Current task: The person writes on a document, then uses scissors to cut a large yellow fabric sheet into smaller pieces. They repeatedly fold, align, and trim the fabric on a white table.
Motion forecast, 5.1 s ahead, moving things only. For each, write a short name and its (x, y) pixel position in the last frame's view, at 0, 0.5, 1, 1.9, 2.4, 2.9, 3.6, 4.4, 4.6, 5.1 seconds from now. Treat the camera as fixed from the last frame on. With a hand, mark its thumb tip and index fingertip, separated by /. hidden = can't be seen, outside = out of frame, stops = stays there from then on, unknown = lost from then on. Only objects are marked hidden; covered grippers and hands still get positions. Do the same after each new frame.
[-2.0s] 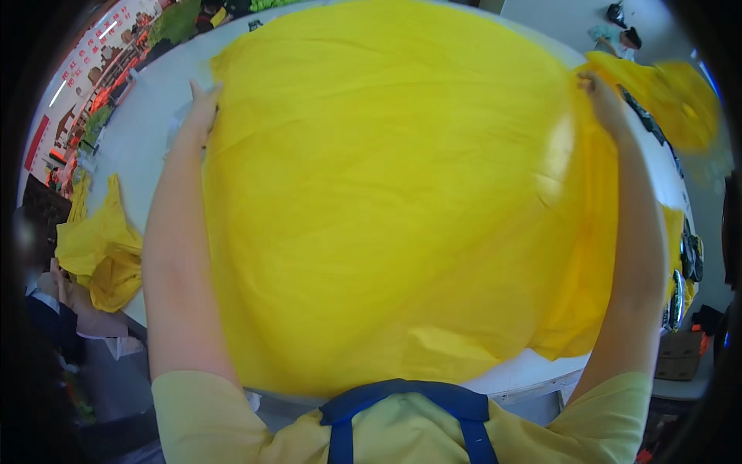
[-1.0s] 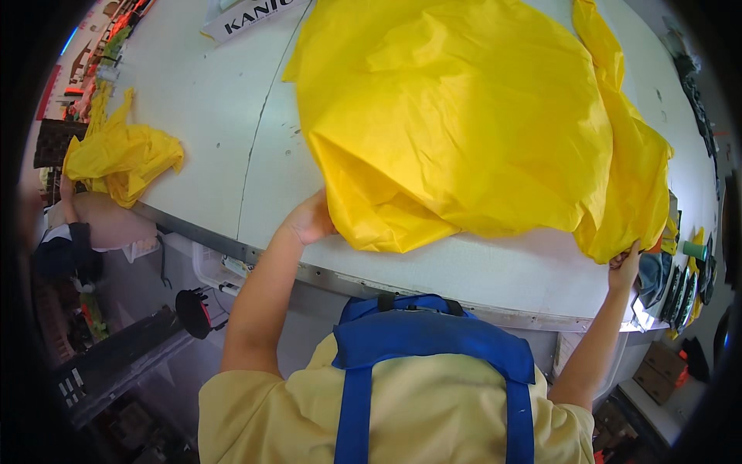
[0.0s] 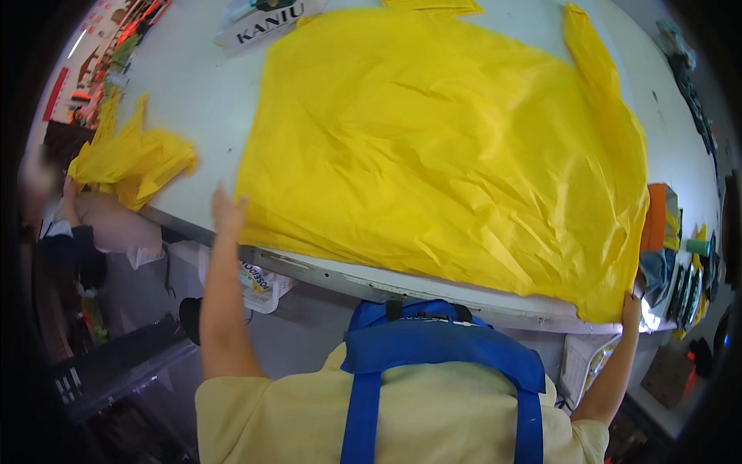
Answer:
large yellow fabric garment: (441, 162) (474, 165) (484, 171) (503, 192) (527, 193) (497, 200) (509, 194) (501, 196) (492, 186) (470, 189)
small black thread snips: hidden hidden hidden hidden hidden hidden hidden (623, 226) (608, 242) (515, 225)
left hand: (243, 197)/(220, 180) (299, 193)/(296, 165) (384, 192)/(370, 162) (517, 320)/(514, 311) (595, 300)/(598, 308) (555, 312)/(567, 303) (507, 326)/(512, 299) (360, 226)/(337, 214) (367, 233)/(341, 212) (462, 295)/(458, 266)
right hand: (628, 290)/(627, 296) (609, 323)/(609, 323) (625, 173)/(628, 171) (570, 324)/(579, 312) (580, 333)/(586, 317) (527, 406)/(526, 404) (629, 262)/(630, 241) (618, 227)/(624, 225) (600, 239)/(603, 237) (506, 226)/(497, 241)

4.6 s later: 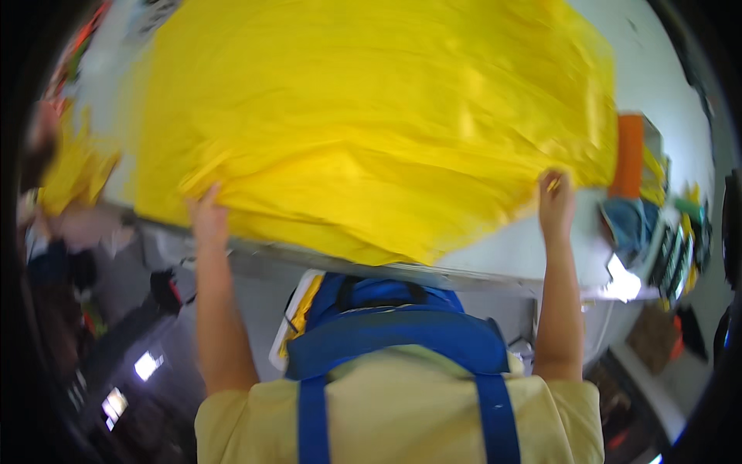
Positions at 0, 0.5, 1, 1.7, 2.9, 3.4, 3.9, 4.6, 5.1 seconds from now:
large yellow fabric garment: (371, 116) (287, 124) (268, 135) (317, 125) (341, 122) (311, 130) (301, 136) (330, 122) (327, 130)
small black thread snips: (553, 184) (302, 157) (316, 173) (411, 228) (466, 228) (482, 263) (490, 204) (493, 124) (496, 128)
left hand: (220, 187)/(203, 171) (256, 249)/(228, 217) (218, 237)/(226, 202) (213, 204)/(215, 189) (192, 196)/(183, 183) (180, 199)/(164, 203) (174, 231)/(169, 224) (267, 156)/(252, 133) (286, 178)/(277, 171)
right hand: (540, 179)/(546, 176) (296, 161)/(283, 181) (299, 183)/(294, 181) (405, 226)/(408, 199) (463, 219)/(466, 202) (481, 251)/(481, 234) (469, 270)/(475, 267) (481, 121)/(494, 124) (485, 122)/(498, 125)

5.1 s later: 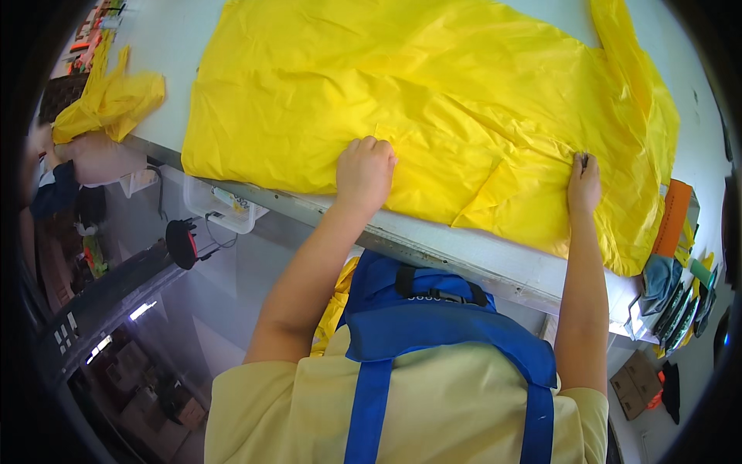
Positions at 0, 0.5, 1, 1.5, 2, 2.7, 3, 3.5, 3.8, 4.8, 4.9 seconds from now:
large yellow fabric garment: (429, 116) (427, 117) (427, 117) (427, 117) (427, 117) (427, 117) (427, 117) (475, 130) (480, 123) (459, 131) (460, 127)
small black thread snips: (583, 164) (593, 166) (408, 133) (498, 110) (548, 204) (604, 119) (616, 96) (632, 55) (652, 47) hidden hidden
left hand: (393, 159)/(384, 148) (316, 146)/(316, 149) (364, 106)/(368, 110) (269, 186)/(268, 170) (484, 194)/(497, 162) (365, 157)/(358, 121) (330, 96)/(320, 73) (523, 86)/(526, 60) (597, 124)/(601, 96) (355, 24)/(338, 13) (327, 1)/outside
right hand: (577, 156)/(584, 160) (587, 156)/(596, 153) (415, 145)/(419, 131) (489, 119)/(501, 106) (547, 199)/(550, 183) (560, 216)/(573, 196) (554, 225)/(567, 202) (625, 51)/(634, 52) (641, 42)/(639, 45) (632, 169)/(637, 150) (641, 178)/(644, 164)

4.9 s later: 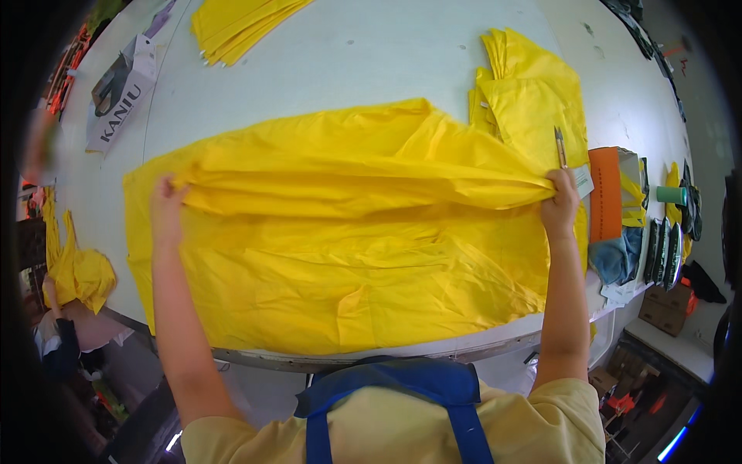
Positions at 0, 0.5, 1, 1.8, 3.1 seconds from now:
large yellow fabric garment: (348, 230) (339, 231) (305, 242) (307, 234) (318, 231)
left hand: (182, 186)/(176, 176) (202, 248)/(201, 232) (214, 266)/(203, 261) (262, 261)/(261, 257) (199, 171)/(195, 174)
right hand: (545, 193)/(542, 179) (447, 141)/(433, 128) (367, 142)/(358, 134) (316, 265)/(322, 258) (426, 141)/(435, 112)

